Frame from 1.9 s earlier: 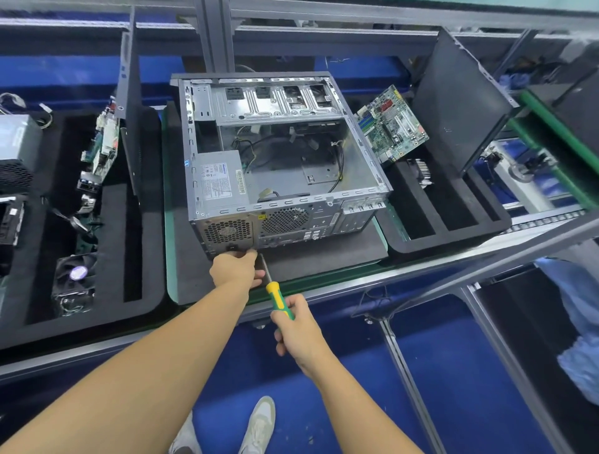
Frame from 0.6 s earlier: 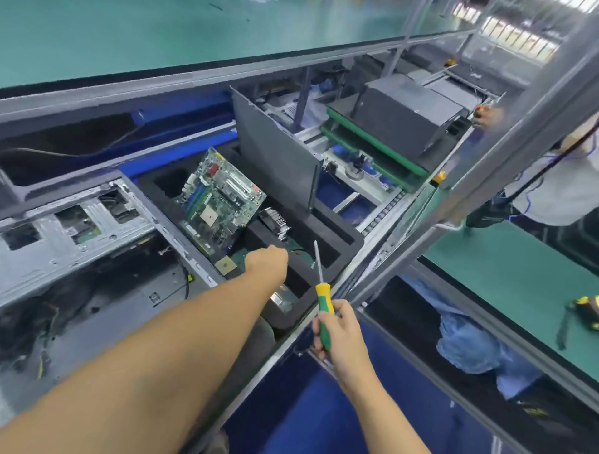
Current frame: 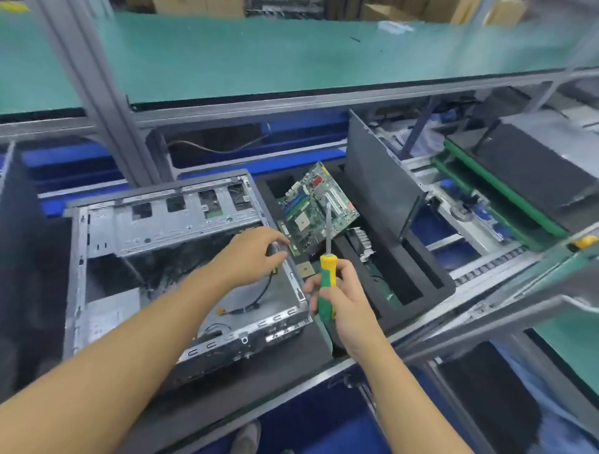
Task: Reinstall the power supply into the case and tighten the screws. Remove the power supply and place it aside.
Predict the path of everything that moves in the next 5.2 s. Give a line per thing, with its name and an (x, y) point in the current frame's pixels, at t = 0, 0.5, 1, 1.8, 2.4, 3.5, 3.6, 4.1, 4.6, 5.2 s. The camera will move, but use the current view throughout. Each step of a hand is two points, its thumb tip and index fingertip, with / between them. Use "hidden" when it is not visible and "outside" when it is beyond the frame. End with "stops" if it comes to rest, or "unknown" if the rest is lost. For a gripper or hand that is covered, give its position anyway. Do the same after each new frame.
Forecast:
green and yellow screwdriver: (328, 263) (198, 292) (138, 304) (158, 277) (222, 302) (175, 325) stops
grey power supply unit: (112, 314) (112, 314) (112, 314) (131, 320) (130, 314) (142, 311) (144, 307) (166, 290) (167, 295) (167, 234)
left hand: (286, 251)/(289, 242) (130, 428)/(127, 320) (105, 392)/(106, 323) (119, 367)/(120, 271) (123, 357)/(148, 285) (136, 351)/(150, 269) (142, 342)/(154, 264) (181, 306)/(168, 246) (126, 268)/(134, 250) (87, 317)/(94, 275)
right hand: (322, 292)/(319, 272) (192, 317)/(185, 311) (99, 327)/(110, 291) (152, 282)/(143, 279) (217, 304)/(222, 287) (156, 345)/(118, 261) (159, 340)/(123, 257) (150, 296)/(166, 241) (146, 296)/(184, 245) (138, 217)/(147, 140)

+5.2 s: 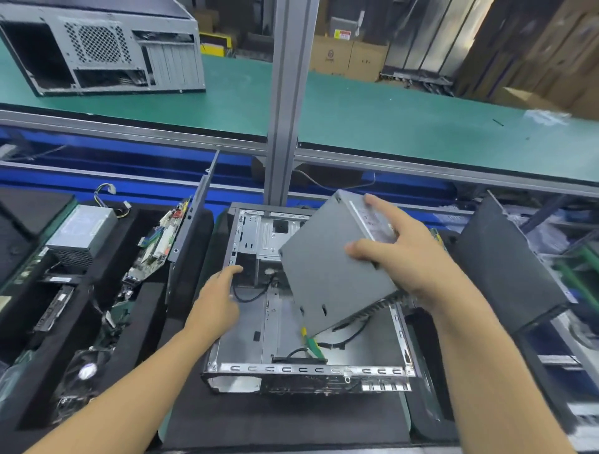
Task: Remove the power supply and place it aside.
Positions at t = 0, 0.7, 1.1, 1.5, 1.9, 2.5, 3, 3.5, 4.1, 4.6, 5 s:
grey power supply unit: (342, 265) (444, 256) (372, 307) (334, 263) (403, 219) (555, 260) outside (534, 340) (479, 346) (460, 323) (450, 312)
green motherboard: (438, 238) (438, 238) (438, 238) (438, 238) (438, 238) (438, 238) (438, 238) (438, 238) (438, 238) (438, 238) (476, 243)
left hand: (227, 300)/(242, 268) (189, 309)/(208, 273) (251, 314)/(261, 306) (274, 268)/(280, 282) (365, 217)/(370, 220) (455, 256)/(452, 254) (466, 286)/(462, 318) (503, 270)/(498, 262) (458, 349)/(485, 292) (450, 328)/(455, 274) (441, 319)/(441, 268)
right hand: (346, 249)/(358, 190) (491, 247)/(471, 150) (406, 291)/(383, 207) (346, 259)/(365, 189) (418, 215)/(463, 132) (595, 257)/outside outside (552, 336)/(547, 280) (484, 361)/(483, 308) (492, 338)/(482, 306) (461, 287)/(456, 291)

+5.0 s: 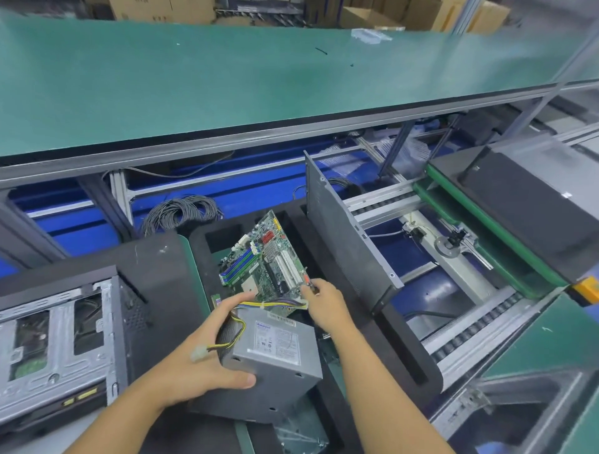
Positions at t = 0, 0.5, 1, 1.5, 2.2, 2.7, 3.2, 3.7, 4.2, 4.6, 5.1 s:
grey power supply unit: (265, 363) (264, 373) (256, 359) (256, 362) (261, 373) (287, 389) (254, 325) (285, 343) (300, 368) (333, 372) (366, 374)
left hand: (252, 383)/(250, 295) (258, 396)/(252, 299) (243, 384)/(230, 292) (243, 386)/(225, 297) (263, 401)/(231, 309) (275, 419)/(262, 325) (251, 343)/(231, 267) (276, 373)/(284, 285) (293, 394)/(312, 317) (312, 358)/(306, 278) (307, 342)/(319, 331)
right hand: (304, 284)/(305, 286) (283, 280)/(283, 294) (304, 277)/(314, 298) (291, 250)/(298, 257) (280, 235)/(283, 243) (270, 217)/(269, 225) (311, 208)/(304, 206) (298, 374)/(301, 280) (293, 397)/(301, 314) (328, 378)/(348, 306) (357, 360)/(378, 307)

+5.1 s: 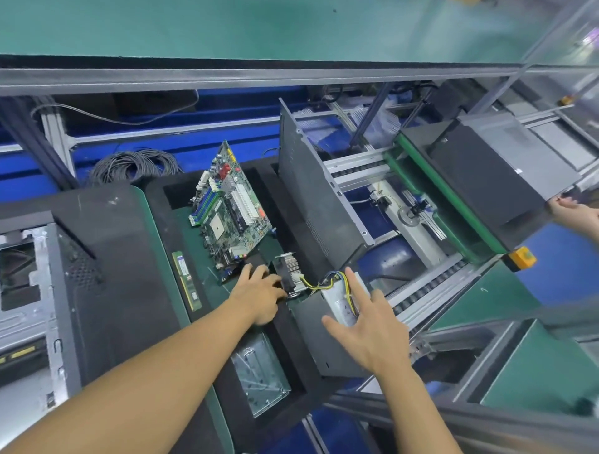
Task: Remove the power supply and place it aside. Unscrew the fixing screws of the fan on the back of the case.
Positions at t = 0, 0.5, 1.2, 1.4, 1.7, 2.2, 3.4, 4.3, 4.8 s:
grey power supply unit: (332, 328) (318, 321) (327, 325) (328, 320) (332, 329) stops
left hand: (275, 300)/(287, 290) (266, 312)/(278, 286) (256, 352)/(263, 332) (242, 380)/(256, 356) (71, 393)/(100, 386) outside outside outside outside
right hand: (325, 315)/(348, 266) (302, 323)/(322, 278) (307, 324)/(346, 281) (306, 327)/(348, 287) (148, 364)/(118, 381) outside outside outside outside

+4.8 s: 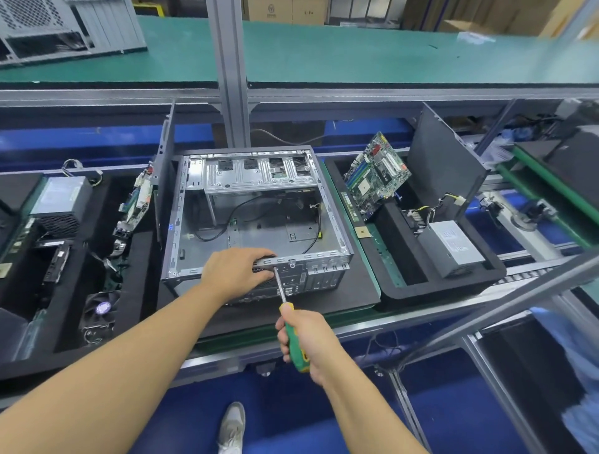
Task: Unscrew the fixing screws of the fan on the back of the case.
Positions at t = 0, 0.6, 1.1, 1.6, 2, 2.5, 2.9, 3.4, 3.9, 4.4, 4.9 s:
left hand: (274, 268)/(275, 251) (291, 294)/(282, 318) (286, 309)/(288, 304) (298, 319)/(293, 319) (304, 311)/(301, 324) (284, 317)/(291, 312) (299, 319)/(301, 320) (296, 321)/(296, 333) (292, 321)/(304, 320) (292, 322)/(302, 325) (291, 324)/(296, 321)
right hand: (285, 304)/(281, 327) (284, 317)/(278, 327) (294, 336)/(273, 351) (281, 332)/(287, 350) (296, 333)/(277, 344) (297, 334)/(269, 347) (281, 340)/(300, 340) (289, 340)/(290, 348) (310, 337)/(285, 347) (294, 337)/(281, 344) (288, 334)/(291, 335)

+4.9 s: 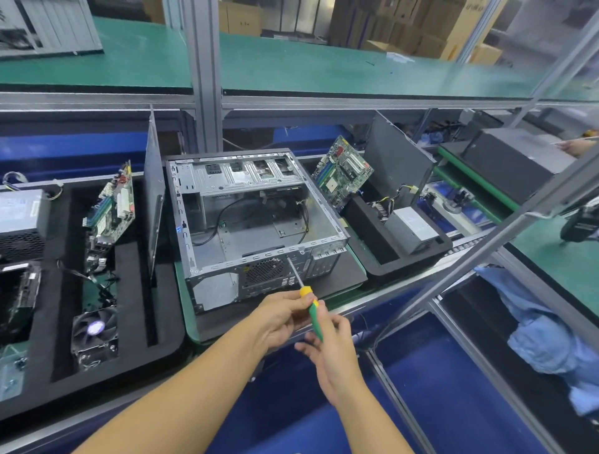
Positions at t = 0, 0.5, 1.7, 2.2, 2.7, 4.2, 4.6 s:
green and yellow screwdriver: (308, 297) (308, 294) (294, 323) (258, 325) (260, 324) (270, 327) (266, 326)
left hand: (314, 300)/(317, 298) (293, 256)/(297, 261) (251, 310)/(259, 304) (247, 302)/(256, 312) (259, 309)/(262, 313) (270, 316)/(276, 327) (274, 319)/(275, 327)
right hand: (317, 307)/(315, 310) (309, 322)/(320, 310) (300, 340)/(289, 332) (264, 338)/(257, 331) (266, 335)/(259, 329) (277, 339)/(275, 347) (282, 333)/(271, 347)

